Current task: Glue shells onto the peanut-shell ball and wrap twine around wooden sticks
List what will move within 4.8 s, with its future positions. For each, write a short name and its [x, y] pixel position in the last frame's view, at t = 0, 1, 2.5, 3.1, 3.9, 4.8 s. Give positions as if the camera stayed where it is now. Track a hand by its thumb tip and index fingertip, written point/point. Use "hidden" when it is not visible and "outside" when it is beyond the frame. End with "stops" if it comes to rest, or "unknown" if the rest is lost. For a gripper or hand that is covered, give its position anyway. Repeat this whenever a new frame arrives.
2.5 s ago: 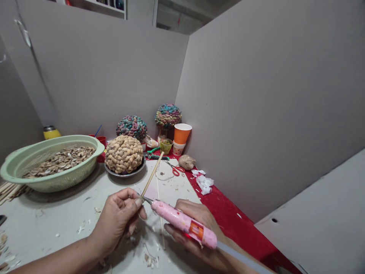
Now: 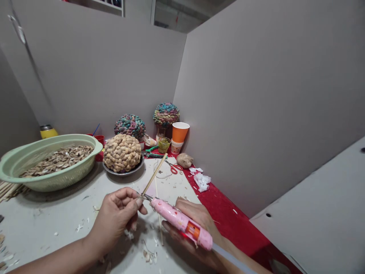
pink hot glue gun: [180, 221] [188, 197] [183, 198] stops
twine-wrapped wooden stick: [142, 195] [140, 194] [151, 209] [152, 212] [155, 213] [156, 212]
left hand: [145, 197]/[139, 203] [143, 195]/[138, 202] [154, 215]/[150, 216] [155, 221]/[147, 217] [154, 215]/[153, 232] [155, 221]/[152, 221]
right hand: [166, 224]/[179, 230] [183, 203]/[191, 205] [166, 212]/[166, 221] [166, 214]/[167, 224] [165, 212]/[164, 221] [163, 213]/[165, 218]

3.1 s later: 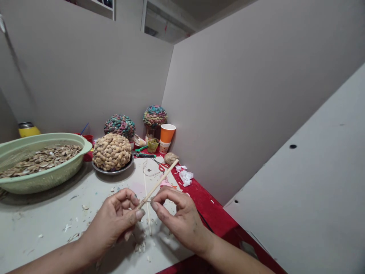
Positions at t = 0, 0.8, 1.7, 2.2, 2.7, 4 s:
left hand: [145, 210]/[138, 208] [144, 205]/[143, 221] [145, 210]/[142, 211] [145, 207]/[145, 220] [146, 212]/[145, 219] [144, 208]/[149, 228]

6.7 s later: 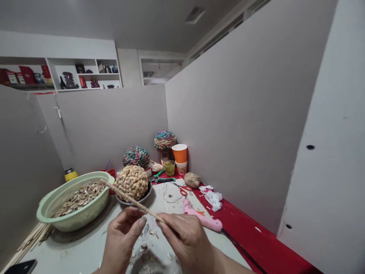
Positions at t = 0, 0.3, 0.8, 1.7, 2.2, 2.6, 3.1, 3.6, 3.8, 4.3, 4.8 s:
twine-wrapped wooden stick: [141, 208] [143, 210] [145, 211] [150, 208] [156, 199] [154, 206] [151, 203] [152, 205] [152, 205] [153, 205] [154, 203]
left hand: [146, 218]/[143, 214] [145, 217]/[143, 220] [145, 215]/[143, 218] [145, 213]/[150, 211] [140, 203]/[147, 203] [141, 207]/[143, 200] [128, 198]/[134, 190] [130, 195]/[132, 189] [132, 201]/[140, 198] [134, 215]/[142, 203] [148, 218]/[153, 203]
right hand: [161, 223]/[155, 226] [159, 223]/[155, 228] [157, 226]/[162, 243] [162, 217]/[153, 241] [167, 211]/[162, 232] [165, 215]/[159, 240] [164, 214]/[160, 234] [163, 215]/[162, 233] [163, 214]/[161, 232] [163, 213]/[161, 230] [164, 212]/[161, 227]

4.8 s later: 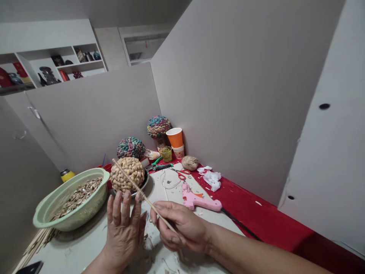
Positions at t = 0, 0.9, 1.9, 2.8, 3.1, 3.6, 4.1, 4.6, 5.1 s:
twine-wrapped wooden stick: [144, 197] [147, 192] [137, 199] [148, 193] [153, 209] [152, 219] [151, 226] [147, 224] [151, 223]
left hand: [143, 211]/[141, 198] [139, 205]/[138, 188] [120, 195]/[111, 177] [127, 195]/[125, 190] [137, 200]/[145, 204] [155, 220]/[156, 216] [154, 210]/[159, 217] [153, 210]/[153, 209] [149, 204]/[154, 209]
right hand: [155, 206]/[154, 221] [160, 204]/[160, 220] [153, 208]/[162, 227] [167, 179]/[164, 180] [167, 177]/[166, 186] [165, 180]/[162, 185] [156, 180]/[157, 189] [150, 179]/[151, 188] [156, 177]/[157, 186]

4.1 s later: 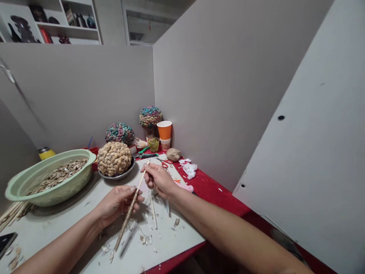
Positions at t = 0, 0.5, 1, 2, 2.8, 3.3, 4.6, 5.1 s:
twine-wrapped wooden stick: [133, 201] [129, 200] [133, 199] [136, 205] [136, 206] [135, 206] [137, 205] [145, 211]
left hand: [137, 188]/[141, 195] [136, 189]/[136, 188] [134, 184]/[137, 189] [141, 192]/[138, 187] [140, 191]/[138, 178] [140, 192]/[137, 179] [139, 190]/[133, 177] [142, 198]/[135, 176]
right hand: [143, 163]/[142, 171] [137, 162]/[137, 170] [142, 160]/[142, 169] [138, 166]/[141, 175] [139, 165]/[140, 175] [138, 166]/[139, 176] [141, 163]/[142, 174] [136, 169]/[142, 180]

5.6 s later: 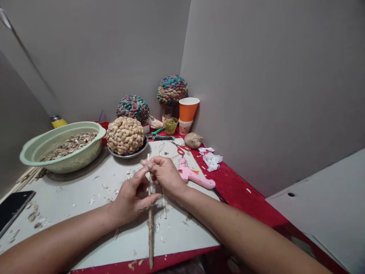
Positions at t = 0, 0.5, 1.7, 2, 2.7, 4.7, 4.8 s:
twine-wrapped wooden stick: [151, 207] [152, 197] [151, 195] [150, 195] [150, 194] [17, 194] [22, 194]
bare wooden stick: [164, 199] [164, 199] [164, 199] [164, 199] [164, 199] [152, 196] [153, 182]
left hand: [158, 194]/[152, 166] [151, 173]/[151, 182] [148, 170]/[140, 184] [146, 169]/[140, 183] [144, 167]/[137, 185] [5, 166]/outside [13, 166]/outside
right hand: [143, 159]/[152, 170] [150, 151]/[158, 163] [152, 149]/[160, 161] [152, 149]/[160, 161] [153, 148]/[161, 161] [163, 174]/[162, 183] [162, 169]/[158, 175]

